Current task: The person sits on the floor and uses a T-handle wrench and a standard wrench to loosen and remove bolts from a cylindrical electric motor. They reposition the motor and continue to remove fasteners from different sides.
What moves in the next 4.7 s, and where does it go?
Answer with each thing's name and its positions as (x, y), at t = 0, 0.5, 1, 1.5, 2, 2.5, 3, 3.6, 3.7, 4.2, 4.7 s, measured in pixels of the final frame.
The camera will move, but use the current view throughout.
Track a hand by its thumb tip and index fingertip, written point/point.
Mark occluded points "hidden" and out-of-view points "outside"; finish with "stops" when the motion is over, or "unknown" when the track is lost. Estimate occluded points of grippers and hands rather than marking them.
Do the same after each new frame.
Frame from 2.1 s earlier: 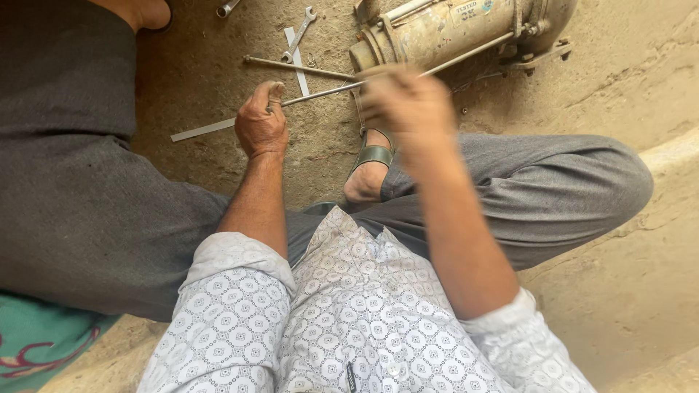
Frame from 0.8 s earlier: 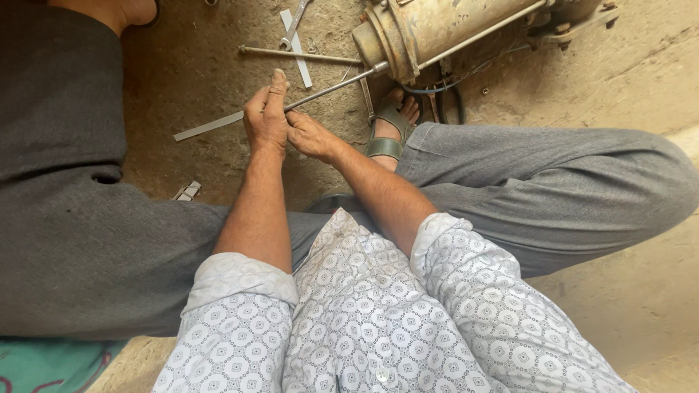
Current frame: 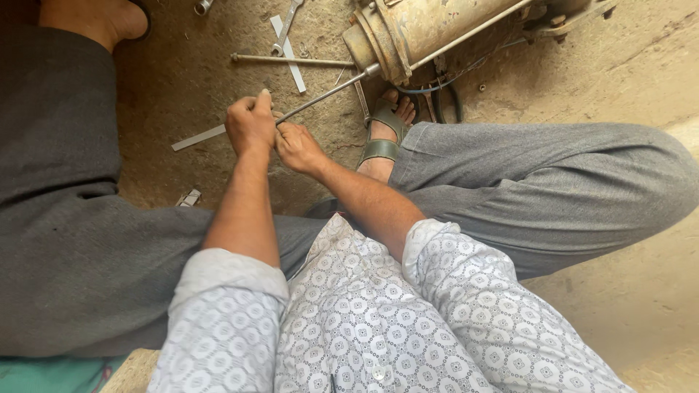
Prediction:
metal T-handle socket wrench: (319, 98) (323, 104) (323, 99) (314, 109) (317, 106) (320, 105) (326, 111) (321, 109) (321, 109) (328, 111) (336, 106)
left hand: (265, 94)/(270, 111) (284, 85)/(287, 116) (263, 67)/(284, 102) (249, 69)/(265, 91) (244, 79)/(268, 99) (256, 86)/(274, 104) (259, 108)/(268, 111) (236, 92)/(278, 107) (229, 95)/(276, 108) (237, 99)/(267, 108) (247, 120)/(288, 131)
right hand: (274, 129)/(272, 136) (273, 127)/(274, 153) (279, 137)/(272, 125) (267, 140)/(258, 124) (267, 136)/(263, 122) (268, 137)/(270, 128) (273, 158)/(276, 135) (266, 146)/(272, 135) (268, 145)/(269, 135) (266, 139)/(272, 131) (250, 114)/(278, 121)

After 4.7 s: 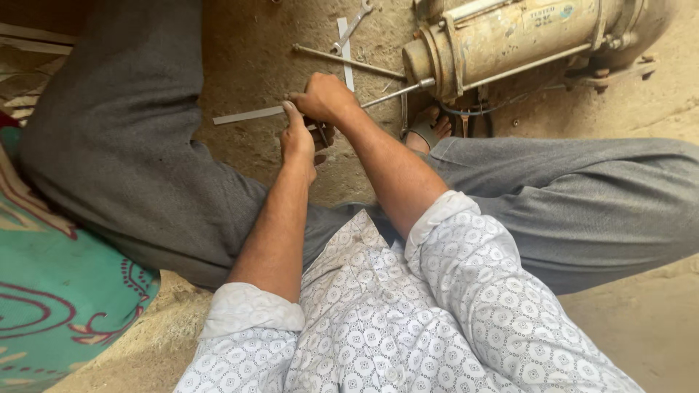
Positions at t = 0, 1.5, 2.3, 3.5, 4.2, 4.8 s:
metal T-handle socket wrench: (374, 103) (371, 99) (369, 98) (368, 89) (368, 94) (364, 86)
left hand: (286, 101)/(322, 119) (304, 135)/(296, 105) (333, 125)/(313, 123) (305, 125)/(309, 103) (327, 131)/(322, 114) (318, 96)/(311, 92)
right hand: (288, 97)/(313, 109) (322, 120)/(310, 113) (319, 127)/(320, 112) (323, 117)/(327, 102) (330, 124)/(333, 110) (323, 109)/(327, 96)

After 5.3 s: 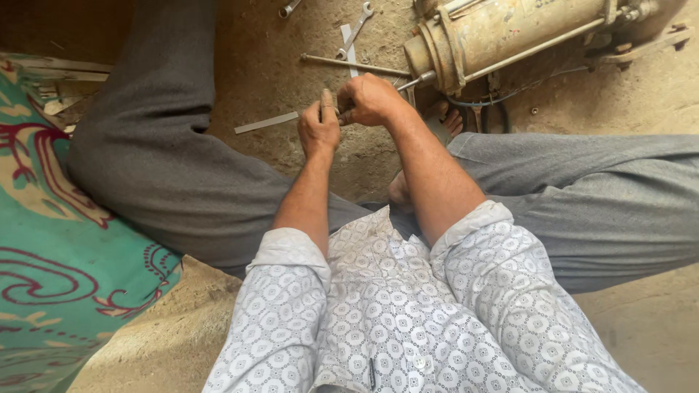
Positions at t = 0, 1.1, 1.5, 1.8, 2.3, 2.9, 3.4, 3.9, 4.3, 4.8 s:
left hand: (329, 83)/(334, 106) (317, 115)/(321, 104) (346, 114)/(327, 115) (343, 101)/(330, 120) (329, 94)/(316, 115) (317, 110)/(321, 102) (349, 117)/(333, 106) (344, 100)/(333, 115) (328, 88)/(334, 121) (323, 123)/(326, 107)

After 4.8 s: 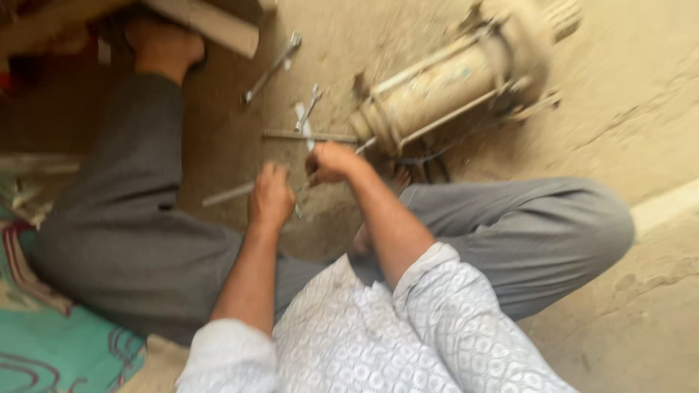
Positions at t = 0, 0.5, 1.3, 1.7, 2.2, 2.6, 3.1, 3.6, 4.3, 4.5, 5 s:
left hand: (284, 188)/(286, 173) (306, 203)/(299, 166) (295, 145)/(299, 163) (297, 186)/(291, 166) (308, 200)/(299, 182) (308, 192)/(304, 179) (296, 154)/(294, 178) (284, 169)/(275, 173) (293, 170)/(289, 181) (284, 185)/(288, 181) (292, 205)/(298, 181)
right hand: (305, 190)/(307, 176) (311, 181)/(312, 165) (315, 171)/(317, 158) (313, 171)/(315, 157) (309, 180)/(309, 169) (310, 183)/(311, 171) (312, 185)/(313, 174) (313, 185)/(313, 175) (312, 178)/(313, 167) (308, 177)/(312, 169) (319, 184)/(319, 174)

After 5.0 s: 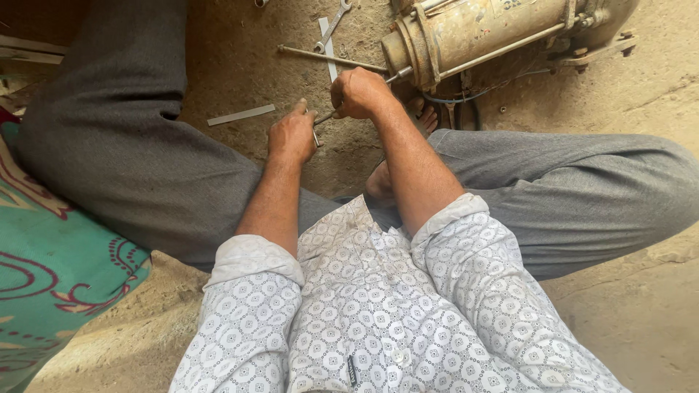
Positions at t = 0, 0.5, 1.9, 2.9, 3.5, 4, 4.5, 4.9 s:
metal T-handle socket wrench: (358, 98) (358, 98) (355, 90) (355, 96) (357, 91) (356, 95) (354, 96) (342, 106)
left hand: (305, 140)/(314, 114) (317, 133)/(314, 117) (298, 100)/(291, 94) (291, 97)/(289, 101) (300, 88)/(297, 89) (300, 99)/(305, 90) (300, 87)/(297, 84) (305, 86)/(302, 81)
right hand: (337, 120)/(337, 108) (337, 120)/(335, 109) (328, 109)/(333, 97) (330, 115)/(333, 104) (322, 104)/(328, 93) (325, 113)/(330, 102) (318, 101)/(327, 100) (307, 127)/(318, 122)

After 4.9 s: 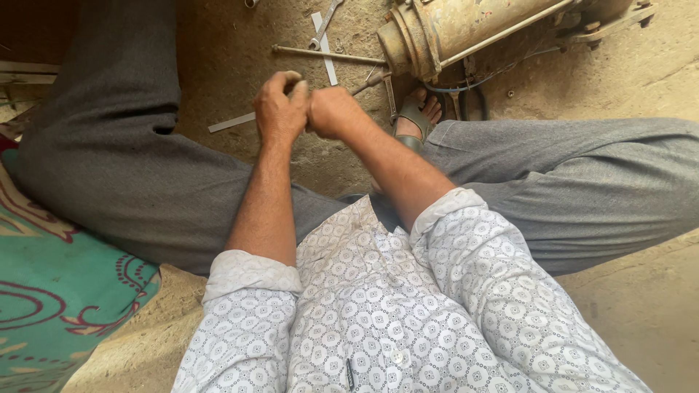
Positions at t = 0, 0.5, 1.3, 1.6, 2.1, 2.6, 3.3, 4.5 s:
metal T-handle socket wrench: (341, 102) (338, 111) (345, 122) (334, 79) (339, 63) (340, 58) (336, 47) (346, 59)
left hand: (302, 85)/(298, 79) (358, 102)/(354, 91) (349, 94)/(339, 78) (257, 47)/(243, 47) (287, 62)/(289, 67) (292, 57)/(283, 60) (289, 51)/(284, 33) (307, 68)/(286, 52)
right hand: (307, 126)/(318, 120) (321, 132)/(318, 106) (307, 157)/(310, 140) (300, 113)/(310, 99) (310, 84)/(319, 75) (303, 72)/(316, 67) (302, 60)/(311, 56) (313, 71)/(322, 72)

